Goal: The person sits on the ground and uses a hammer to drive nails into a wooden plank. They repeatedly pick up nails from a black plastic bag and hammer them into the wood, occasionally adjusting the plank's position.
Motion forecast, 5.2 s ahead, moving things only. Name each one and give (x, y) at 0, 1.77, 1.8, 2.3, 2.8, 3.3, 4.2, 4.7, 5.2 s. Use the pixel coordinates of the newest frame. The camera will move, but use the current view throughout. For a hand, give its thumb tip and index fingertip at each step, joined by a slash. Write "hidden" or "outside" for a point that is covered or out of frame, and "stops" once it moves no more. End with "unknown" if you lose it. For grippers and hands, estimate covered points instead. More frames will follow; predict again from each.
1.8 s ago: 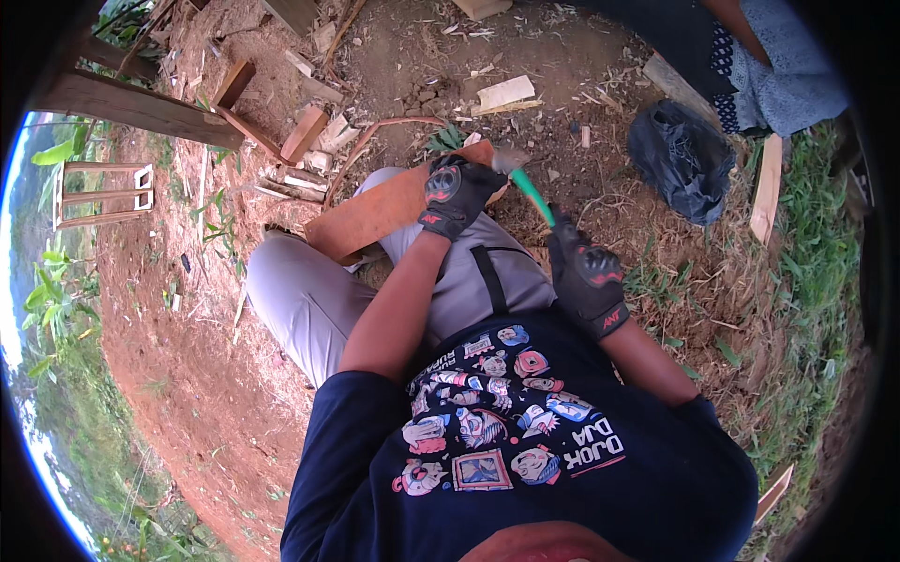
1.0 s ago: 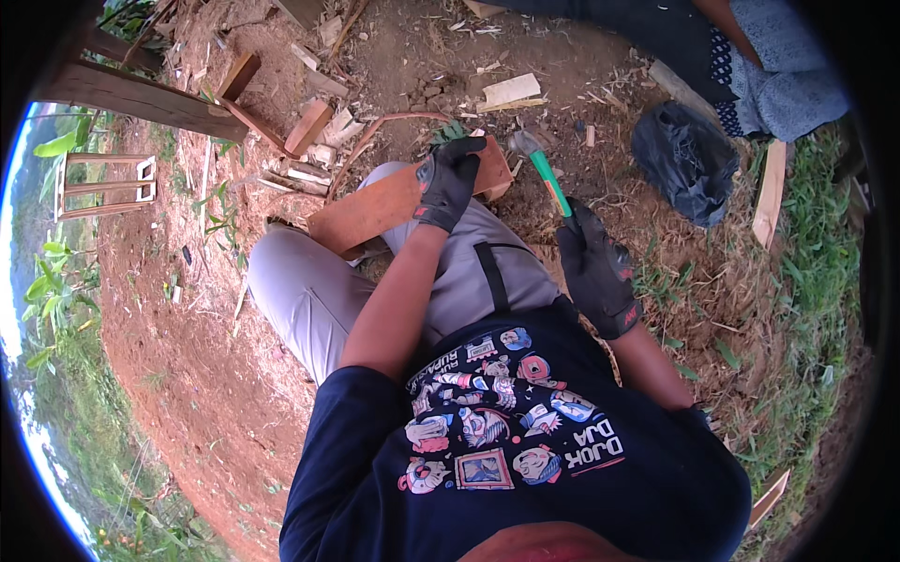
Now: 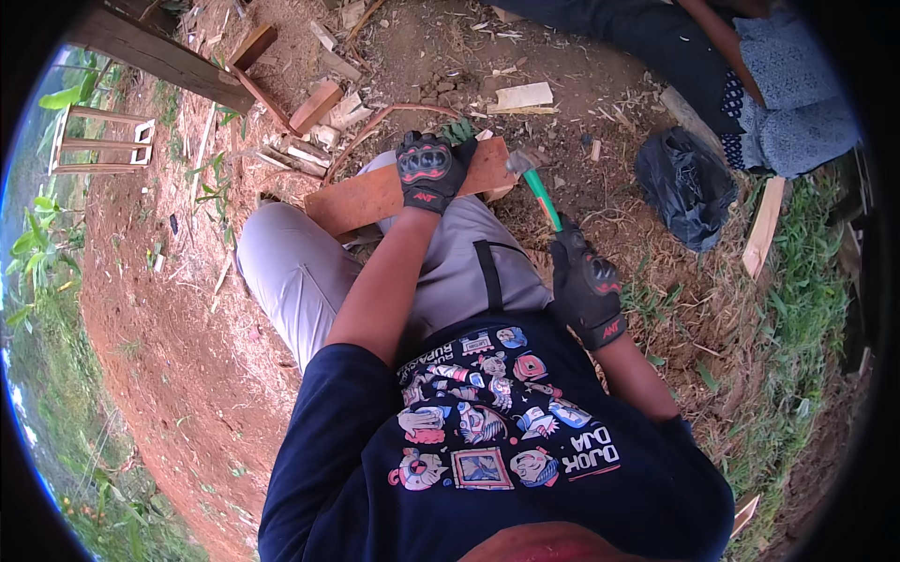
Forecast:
green-handled claw hammer: (544, 201) (568, 193) (549, 194) (573, 182) (617, 187) (560, 206) (558, 234) stops
long reddish wooden plank: (399, 188) (397, 190) (400, 188) (398, 190) (391, 194) (398, 189) (408, 193) (414, 188) (420, 184)
short wooden block: (498, 192) (498, 192) (498, 192) (498, 192) (498, 192) (498, 192) (500, 203) (504, 198) (548, 188)
left hand: (469, 142)/(444, 152) (466, 142)/(441, 151) (468, 142)/(443, 151) (467, 140)/(442, 150) (462, 142)/(438, 152) (469, 139)/(444, 150) (457, 138)/(444, 141) (450, 120)/(432, 137) (460, 123)/(441, 137)
right hand: (560, 247)/(566, 214) (565, 240)/(569, 204) (562, 243)/(563, 208) (575, 233)/(586, 193) (586, 234)/(605, 193) (557, 245)/(565, 212) (482, 225)/(488, 145) (491, 204)/(504, 140) (529, 223)/(552, 160)

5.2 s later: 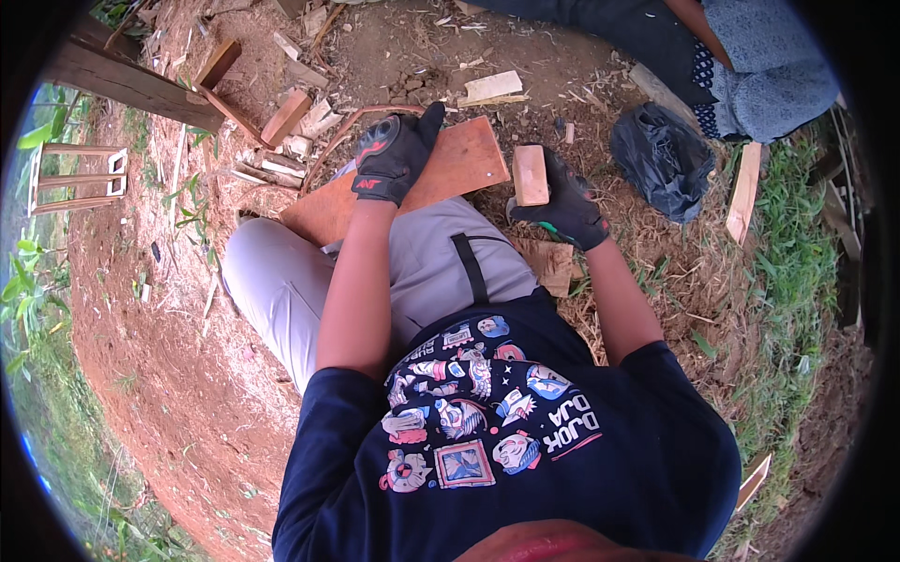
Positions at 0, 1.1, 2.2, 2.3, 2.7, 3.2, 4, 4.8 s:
long reddish wooden plank: (402, 183) (376, 193) (388, 188) (390, 187) (393, 184) (390, 186) (391, 177) (390, 185)
short wooden block: (530, 176) (503, 184) (495, 165) stops
left hand: (439, 118)/(419, 133) (472, 190)/(458, 121) (491, 189)/(480, 129) (491, 189)/(478, 131) (493, 185)/(480, 129) (493, 185)/(480, 128) (482, 189)/(478, 130) (485, 183)/(478, 131)
right hand: (514, 212)/(532, 148) (489, 203)/(497, 138) (483, 189)/(485, 142) (483, 190)/(485, 141) (483, 191)/(486, 141) (481, 189)/(485, 140) stops

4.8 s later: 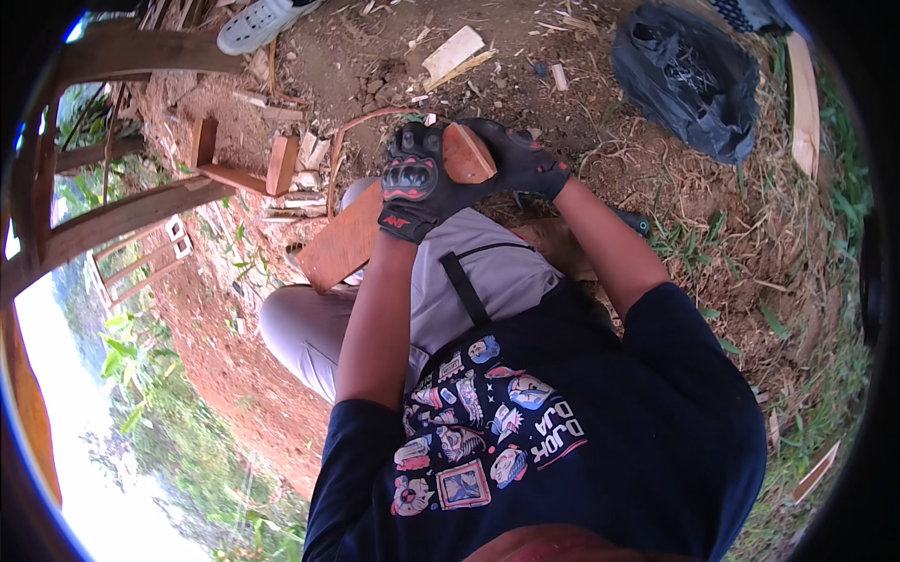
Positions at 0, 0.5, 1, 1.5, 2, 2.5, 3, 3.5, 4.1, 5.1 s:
green-handled claw hammer: (631, 221) (631, 221) (631, 221) (631, 221) (631, 221) (631, 221) (565, 198) (570, 192) (589, 205) (589, 205)
long reddish wooden plank: (374, 218) (388, 210) (388, 211) (386, 210) (388, 209) (390, 206) stops
right hand: (472, 186)/(464, 124) (481, 183)/(472, 119) (480, 182)/(470, 117) (481, 183)/(471, 116) (485, 180)/(473, 115) (486, 181)/(477, 114) (615, 210)/(610, 193) (618, 206)/(614, 191) (558, 193)/(557, 152) (474, 173)/(478, 130)

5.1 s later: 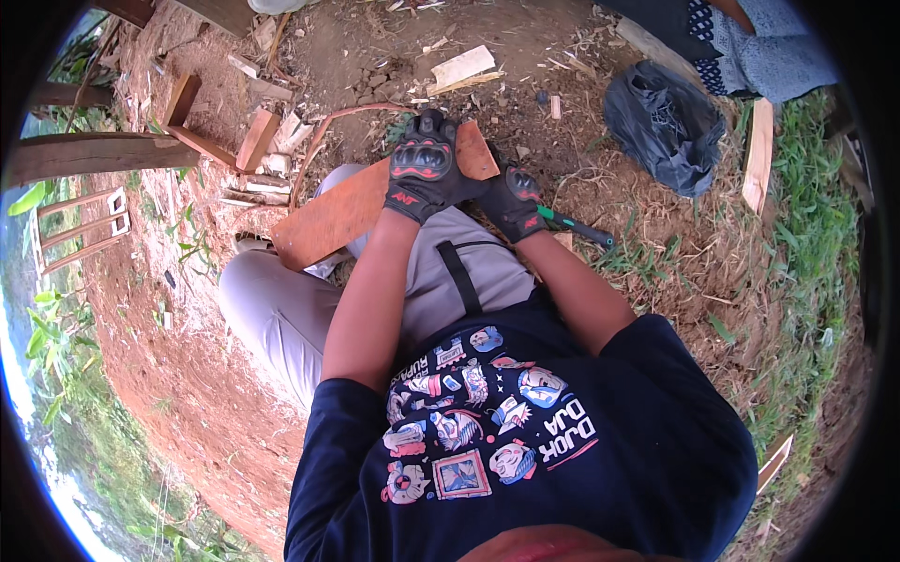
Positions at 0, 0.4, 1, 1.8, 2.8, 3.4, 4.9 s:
green-handled claw hammer: (561, 221) (561, 221) (561, 221) (561, 221) (561, 221) (540, 212) (546, 212)
right hand: (459, 179)/(469, 140) (456, 179)/(468, 143) (451, 184)/(475, 147) (450, 185)/(474, 146) (454, 182)/(474, 147) (581, 234)/(577, 219) (582, 257)/(583, 220)

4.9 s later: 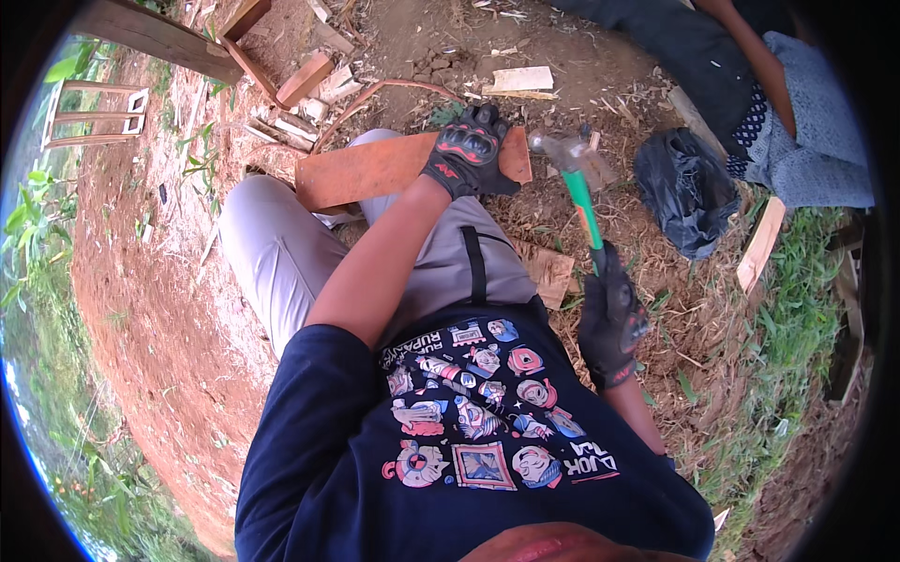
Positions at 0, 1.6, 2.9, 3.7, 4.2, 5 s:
green-handled claw hammer: (585, 214) (553, 210) (558, 205) (556, 213) (577, 202) (578, 202)
left hand: (517, 181)/(506, 129) (518, 176)/(507, 128) (490, 179)/(483, 124) stops
right hand: (588, 276)/(600, 242) (575, 273)/(584, 242) (579, 273)/(590, 243) (570, 268)/(578, 242) (587, 267)/(600, 237) (585, 266)/(595, 237)

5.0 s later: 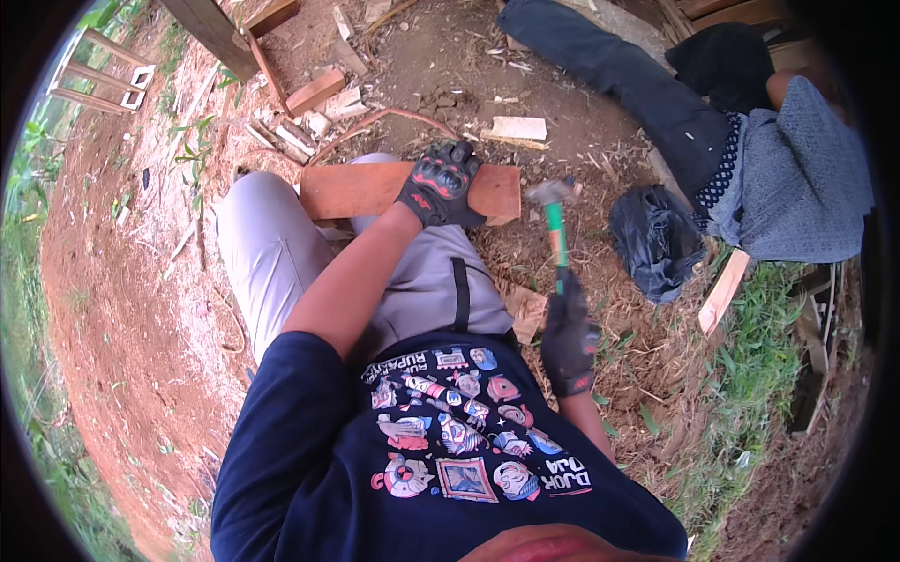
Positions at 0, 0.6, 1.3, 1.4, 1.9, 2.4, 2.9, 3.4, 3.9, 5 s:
green-handled claw hammer: (558, 240) (645, 280) (573, 228) (636, 249) (578, 255) (536, 253) (537, 269) (541, 283) (541, 283) hidden
long reddish wooden plank: (401, 188) (390, 190) (389, 192) (390, 192) (397, 190) (401, 190) (354, 153) (285, 124) (302, 118) (359, 213)
short wooden block: (501, 221) (501, 221) (501, 221) (501, 221) (501, 221) (501, 221) (505, 152) (407, 79) (399, 70) (487, 213)
left hand: (482, 216)/(475, 162) (477, 215)/(468, 163) (474, 209)/(468, 161) (473, 211)/(468, 163) (479, 213)/(470, 164) (479, 212)/(474, 167) (443, 165)/(435, 111) (308, 135)/(305, 62) (346, 133)/(332, 60) (402, 255)/(405, 164)
right hand: (559, 299)/(570, 274) (570, 297)/(586, 279) (562, 288)/(570, 279) (577, 286)/(585, 281) (549, 296)/(556, 294) (535, 294)/(544, 288) (551, 305)/(558, 305) (456, 149)/(529, 43) (408, 123)/(394, 16) (520, 154)/(488, 161)

